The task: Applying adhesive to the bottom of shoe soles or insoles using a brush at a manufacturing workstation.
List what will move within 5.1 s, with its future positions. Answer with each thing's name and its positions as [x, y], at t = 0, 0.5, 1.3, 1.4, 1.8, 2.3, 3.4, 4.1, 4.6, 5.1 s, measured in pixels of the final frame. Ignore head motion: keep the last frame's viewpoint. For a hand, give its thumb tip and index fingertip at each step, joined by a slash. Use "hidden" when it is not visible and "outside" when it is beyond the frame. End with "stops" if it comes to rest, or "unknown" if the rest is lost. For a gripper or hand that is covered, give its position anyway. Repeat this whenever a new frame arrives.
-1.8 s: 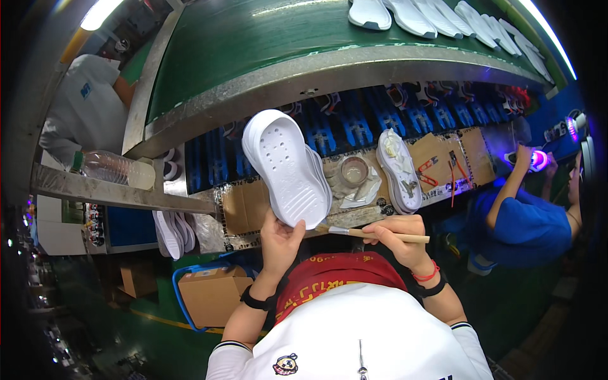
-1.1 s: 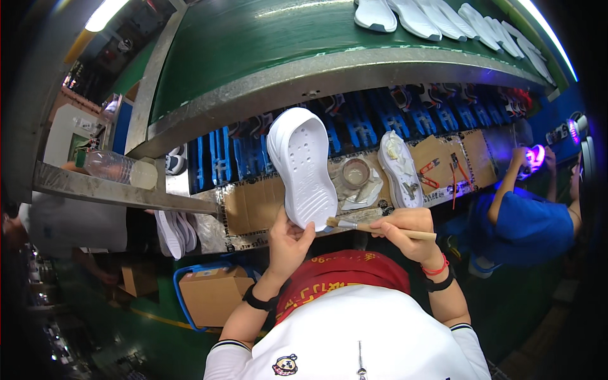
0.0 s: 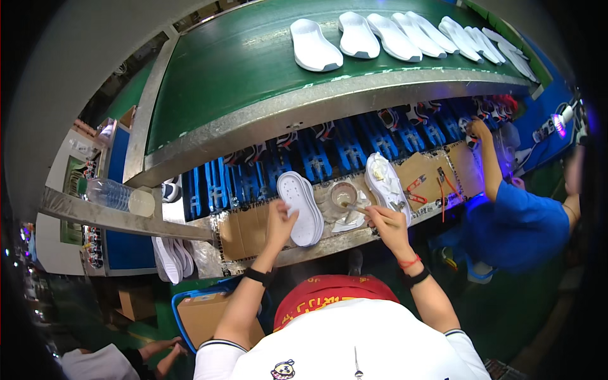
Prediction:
wooden-handled glue brush: [371, 213] [365, 204] [369, 235] [367, 235] [373, 236] [377, 232] [383, 221] [329, 229] [315, 234] [332, 235]
white shoe sole: [298, 208] [299, 208] [286, 182] [288, 182] [289, 185] [296, 184] [292, 40] stops
left hand: [297, 211]/[286, 202] [295, 237]/[289, 230] [307, 225]/[298, 208] [307, 225]/[298, 208] [307, 228]/[296, 207] [310, 228]/[299, 207] [214, 183]/[199, 182] [214, 169]/[201, 159] [217, 187]/[202, 174] [235, 194]/[219, 176]
right hand: [375, 212]/[369, 210] [359, 201]/[360, 201] [376, 229]/[367, 228] [372, 230]/[365, 229] [377, 230]/[368, 232] [380, 226]/[374, 226] [389, 217]/[377, 215] [335, 225]/[325, 224] [321, 228]/[310, 229] [338, 230]/[327, 229]

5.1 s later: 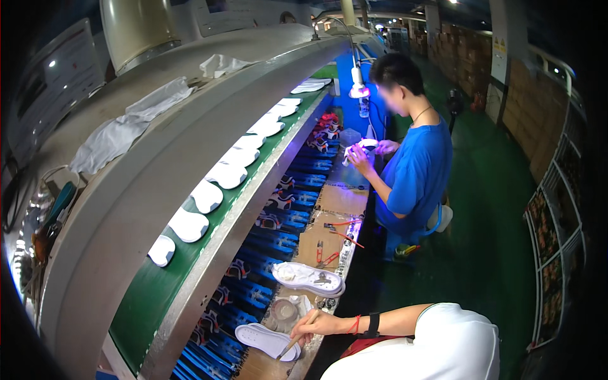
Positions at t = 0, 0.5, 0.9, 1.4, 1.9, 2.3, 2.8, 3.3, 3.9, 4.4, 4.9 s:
wooden-handled glue brush: [297, 336] [312, 314] [309, 306] [306, 317] [307, 311] [306, 319] [306, 314] [306, 318] [328, 266] [314, 300] [312, 316]
white shoe sole: hidden hidden hidden hidden [217, 344] [219, 341] [222, 337] [224, 337] [179, 286] [154, 285] [154, 285]
white shoe sole: hidden hidden hidden hidden [216, 379] [216, 379] [216, 379] [216, 379] [216, 379] [216, 379] outside
left hand: [216, 366]/[197, 363] [240, 290]/[218, 279] [263, 259]/[243, 244] [256, 309]/[234, 298] [258, 357]/[233, 355] [262, 357]/[237, 352] [264, 354]/[239, 349] [265, 352]/[238, 347] [208, 299]/[191, 294] [238, 343]/[223, 340] outside
right hand: [297, 330]/[291, 337] [301, 318]/[294, 319] [298, 313]/[294, 315] [304, 314]/[299, 321] [307, 302]/[302, 310] [302, 315]/[299, 320] [305, 310]/[302, 315] [305, 313]/[302, 318] [342, 252]/[331, 261] [318, 289]/[312, 296] [313, 306]/[309, 313]

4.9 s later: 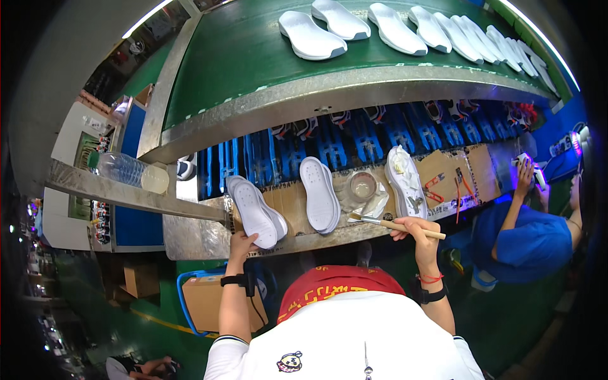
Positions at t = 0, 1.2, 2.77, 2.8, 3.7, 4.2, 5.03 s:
wooden-handled glue brush: [397, 226] [373, 244] [380, 194] [380, 194] [400, 218] [381, 232] [388, 229]
white shoe sole: [253, 213] hidden [289, 48] stops
white shoe sole: [318, 195] [318, 195] [315, 194] [314, 194] [292, 175] [305, 172] [315, 169]
right hand: [409, 221]/[398, 221] [376, 238]/[368, 239] [378, 192]/[376, 191] [377, 192]/[375, 191] [404, 212]/[393, 211] [387, 227]/[379, 227] [399, 217]/[392, 218]

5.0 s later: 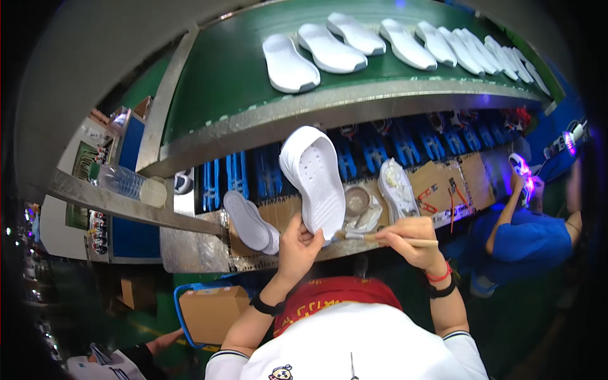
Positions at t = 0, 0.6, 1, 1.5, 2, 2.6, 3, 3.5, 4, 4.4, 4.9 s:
wooden-handled glue brush: [385, 239] [422, 232] [396, 241] [376, 250] [358, 257] [369, 251] [364, 246] [408, 231] [387, 236] [383, 239] [362, 255]
white shoe sole: [313, 183] [300, 87] [290, 26] stops
white shoe sole: [247, 221] [247, 221] [244, 221] [244, 218] [277, 204] [284, 203] [286, 199] [286, 123] [268, 72] stops
white shoe sole: [312, 220] [312, 220] [312, 220] [312, 220] [312, 220] [312, 220] [312, 220] [312, 220] [312, 220] [311, 211] [268, 206]
left hand: [321, 230]/[312, 210] [254, 37]/[262, 31] [257, 229]/[239, 224] [258, 246]/[251, 233] [295, 245]/[286, 228] [297, 246]/[290, 227] [298, 243]/[290, 224] [290, 163]/[275, 143] [308, 221]/[303, 215] [312, 240]/[303, 234] [302, 247]/[295, 228]
right hand: [395, 228]/[388, 229] [436, 229]/[423, 227] [411, 235]/[399, 235] [386, 244]/[377, 244] [364, 252]/[356, 252] [369, 246]/[362, 248] [369, 243]/[361, 244] [425, 231]/[411, 228] [399, 232]/[388, 231] [395, 233]/[384, 233] [369, 250]/[360, 249]

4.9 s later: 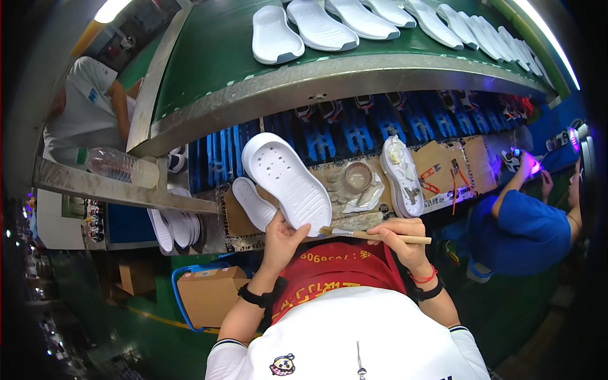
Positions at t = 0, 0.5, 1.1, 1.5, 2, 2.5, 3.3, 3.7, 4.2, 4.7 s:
wooden-handled glue brush: [375, 236] [374, 239] [385, 231] [378, 235] [382, 234] [401, 222] [397, 220] [372, 230] [370, 229] [381, 200]
white shoe sole: [287, 184] [295, 180] [302, 179] [302, 178] [305, 177] [314, 154] [303, 33] outside stops
stack of white shoe soles: [182, 224] [182, 224] [182, 224] [182, 224] [182, 224] [182, 224] [182, 224] [185, 218] [200, 251] [301, 184]
white shoe sole: hidden hidden hidden hidden hidden hidden hidden [177, 220] [195, 255] [295, 184]
left hand: [309, 226]/[301, 205] [309, 225]/[300, 202] [312, 226]/[304, 203] [313, 225]/[304, 202] [314, 224]/[305, 202] [321, 207]/[309, 183] [227, 201]/[233, 201] [179, 236]/[187, 240] [216, 275]/[215, 269] [307, 219]/[309, 212]
right hand: [383, 230]/[374, 229] [378, 233]/[371, 235] [386, 226]/[379, 226] [382, 230]/[374, 231] [386, 229]/[379, 229] [414, 218]/[404, 217] [414, 214]/[402, 214] [384, 220]/[374, 224] [382, 222]/[371, 224] [387, 197]/[380, 197]

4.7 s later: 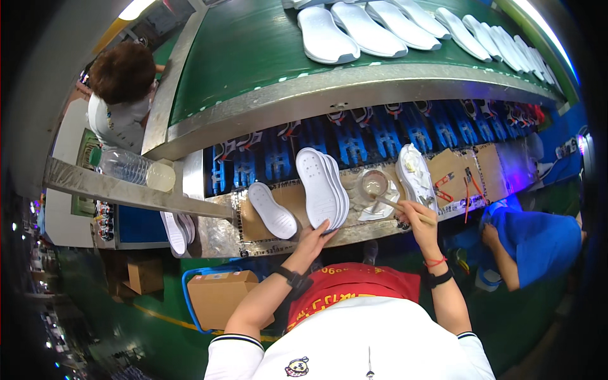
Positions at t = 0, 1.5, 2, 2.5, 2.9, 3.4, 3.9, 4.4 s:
wooden-handled glue brush: [401, 208] [412, 205] [400, 233] [401, 230] [404, 223] [424, 214] [410, 226] [394, 243]
white shoe sole: [272, 211] [294, 175] [313, 170] [315, 171] [318, 170] [294, 39] [310, 37] [310, 37]
stack of white shoe soles: [322, 189] [335, 198] stops
left hand: [326, 224]/[327, 217] [309, 218]/[299, 199] [324, 216]/[314, 196] [325, 218]/[313, 196] [326, 216]/[315, 193] [285, 66]/[296, 67] [318, 223]/[309, 216] [320, 230]/[312, 209]
right hand: [407, 205]/[400, 204] [423, 202]/[412, 200] [402, 226]/[393, 224] [406, 222]/[397, 223] [409, 218]/[400, 218] [444, 210]/[428, 208] [424, 222]/[411, 222] [405, 236]/[393, 235]

